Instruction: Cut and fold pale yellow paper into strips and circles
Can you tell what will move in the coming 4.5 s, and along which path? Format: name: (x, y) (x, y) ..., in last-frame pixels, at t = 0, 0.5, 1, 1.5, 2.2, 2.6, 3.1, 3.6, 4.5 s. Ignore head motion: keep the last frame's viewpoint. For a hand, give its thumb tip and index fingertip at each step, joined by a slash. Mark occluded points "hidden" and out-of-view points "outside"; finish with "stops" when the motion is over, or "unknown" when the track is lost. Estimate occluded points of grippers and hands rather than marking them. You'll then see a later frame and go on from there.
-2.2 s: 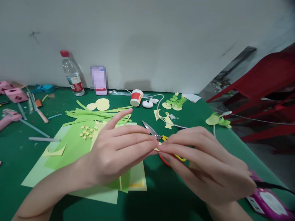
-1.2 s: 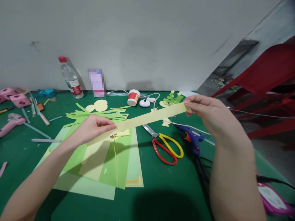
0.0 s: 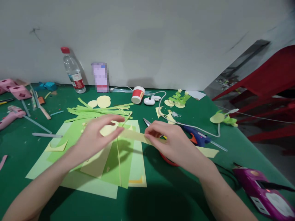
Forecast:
pale yellow folded paper strip: (161, 141) (152, 147) (178, 146) (153, 142) (135, 141) (135, 132) (135, 150) (136, 153) (146, 135)
left hand: (123, 128)/(125, 124) (132, 141)/(134, 143) (113, 119)/(114, 121) (132, 141)/(133, 143) (119, 140)/(121, 141) (99, 130)/(101, 128) (128, 146)/(130, 150) (133, 149)/(135, 154) (96, 120)/(99, 123)
right hand: (148, 135)/(148, 141) (138, 140)/(137, 145) (152, 133)/(151, 138) (139, 138)/(138, 144) (147, 140)/(145, 144) (158, 132)/(159, 136) (138, 145)/(136, 149) (136, 148)/(136, 152) (170, 129)/(171, 132)

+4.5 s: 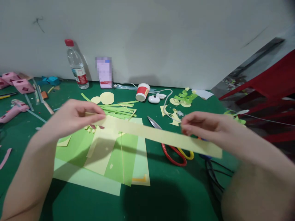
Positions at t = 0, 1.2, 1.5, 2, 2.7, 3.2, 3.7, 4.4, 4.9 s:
pale yellow folded paper strip: (154, 134) (151, 136) (158, 139) (154, 142) (155, 140) (152, 145) (145, 140) (135, 140) (141, 148)
left hand: (102, 117)/(105, 119) (124, 127)/(124, 132) (133, 128)/(133, 124) (134, 143)/(126, 148) (131, 142)/(133, 134) (131, 145)/(126, 150) (120, 143)/(118, 146) (128, 140)/(125, 146) (140, 151)/(131, 157)
right hand: (181, 128)/(181, 131) (163, 134)/(159, 137) (153, 136)/(149, 140) (145, 141)/(141, 144) (153, 137)/(149, 142) (143, 143)/(139, 148) (164, 135)/(163, 141) (168, 132)/(168, 136) (144, 148)/(142, 152)

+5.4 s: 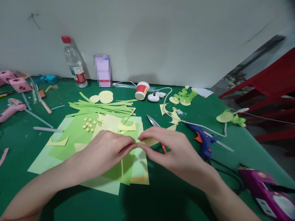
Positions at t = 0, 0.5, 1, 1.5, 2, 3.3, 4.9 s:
pale yellow folded paper strip: (140, 144) (139, 144) (137, 136) (139, 144) (145, 147) (138, 145) (169, 126)
left hand: (135, 147)/(128, 153) (131, 147)/(124, 156) (126, 142)/(125, 145) (133, 145)/(128, 154) (127, 149)/(127, 157) (127, 143)/(135, 142) (103, 111)/(102, 113)
right hand: (144, 143)/(141, 142) (151, 140)/(150, 146) (175, 119)/(176, 124) (159, 130)/(154, 132) (138, 146)/(137, 150) (150, 140)/(148, 147) (201, 125)/(197, 130)

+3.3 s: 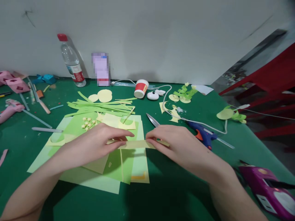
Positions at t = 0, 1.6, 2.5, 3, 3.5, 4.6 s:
pale yellow folded paper strip: (137, 144) (168, 124) (140, 124) (141, 130) (142, 132) (145, 129)
left hand: (126, 142)/(134, 141) (101, 110)/(100, 112) (139, 132)/(140, 142) (136, 128)/(141, 152) (144, 137)/(147, 139) (136, 137)/(131, 144)
right hand: (149, 139)/(147, 146) (201, 123)/(198, 127) (146, 127)/(141, 118) (149, 120)/(147, 126) (144, 127)/(143, 122) (154, 113)/(151, 111)

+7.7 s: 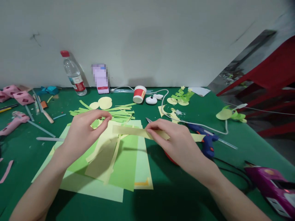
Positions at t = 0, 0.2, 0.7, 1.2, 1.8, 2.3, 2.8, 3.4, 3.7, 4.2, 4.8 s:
pale yellow folded paper strip: (150, 133) (153, 142) (179, 157) (177, 144) (149, 146) (133, 130) (139, 154) (112, 135) (137, 155) (134, 156) (124, 136)
left hand: (112, 122)/(113, 120) (131, 138)/(133, 133) (135, 143)/(136, 142) (119, 120)/(122, 116) (135, 144)/(136, 143) (99, 121)/(100, 120) (137, 150)/(133, 153) (112, 134)/(111, 137) (136, 153)/(130, 157) (136, 156)/(132, 159) (120, 138)/(119, 138)
right hand: (151, 130)/(147, 134) (142, 137)/(139, 141) (142, 141)/(140, 145) (153, 133)/(150, 136) (142, 142)/(140, 145) (162, 135)/(164, 141) (145, 150)/(144, 156) (181, 123)/(183, 126) (143, 148)/(141, 153) (144, 153)/(143, 159) (164, 129)/(160, 119)

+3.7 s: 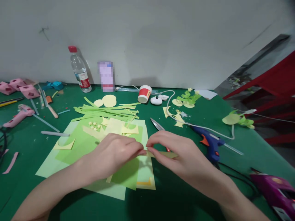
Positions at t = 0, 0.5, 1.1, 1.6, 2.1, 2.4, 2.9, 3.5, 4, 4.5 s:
pale yellow folded paper strip: (144, 153) (141, 154) (131, 134) (144, 142) (151, 139) (148, 141) (166, 131) (132, 133) (131, 138) (111, 107)
red and yellow handled scissors: (167, 139) (167, 139) (167, 139) (167, 139) (167, 139) (167, 139) (167, 139) (167, 139) (175, 139) (181, 140)
left hand: (143, 152)/(136, 155) (143, 155)/(138, 158) (127, 136)/(126, 136) (136, 138)/(137, 141) (143, 140)/(145, 137) (138, 137)/(139, 139) (114, 111)/(115, 113) (147, 145)/(149, 154) (139, 140)/(145, 144) (105, 99)/(111, 98)
right hand: (150, 147)/(148, 152) (151, 153)/(150, 158) (174, 130)/(170, 119) (154, 144)/(151, 150) (165, 141)/(161, 147) (159, 144)/(156, 149) (207, 148)/(200, 148) (139, 133)/(138, 137) (172, 144)/(172, 136) (174, 141)/(172, 140)

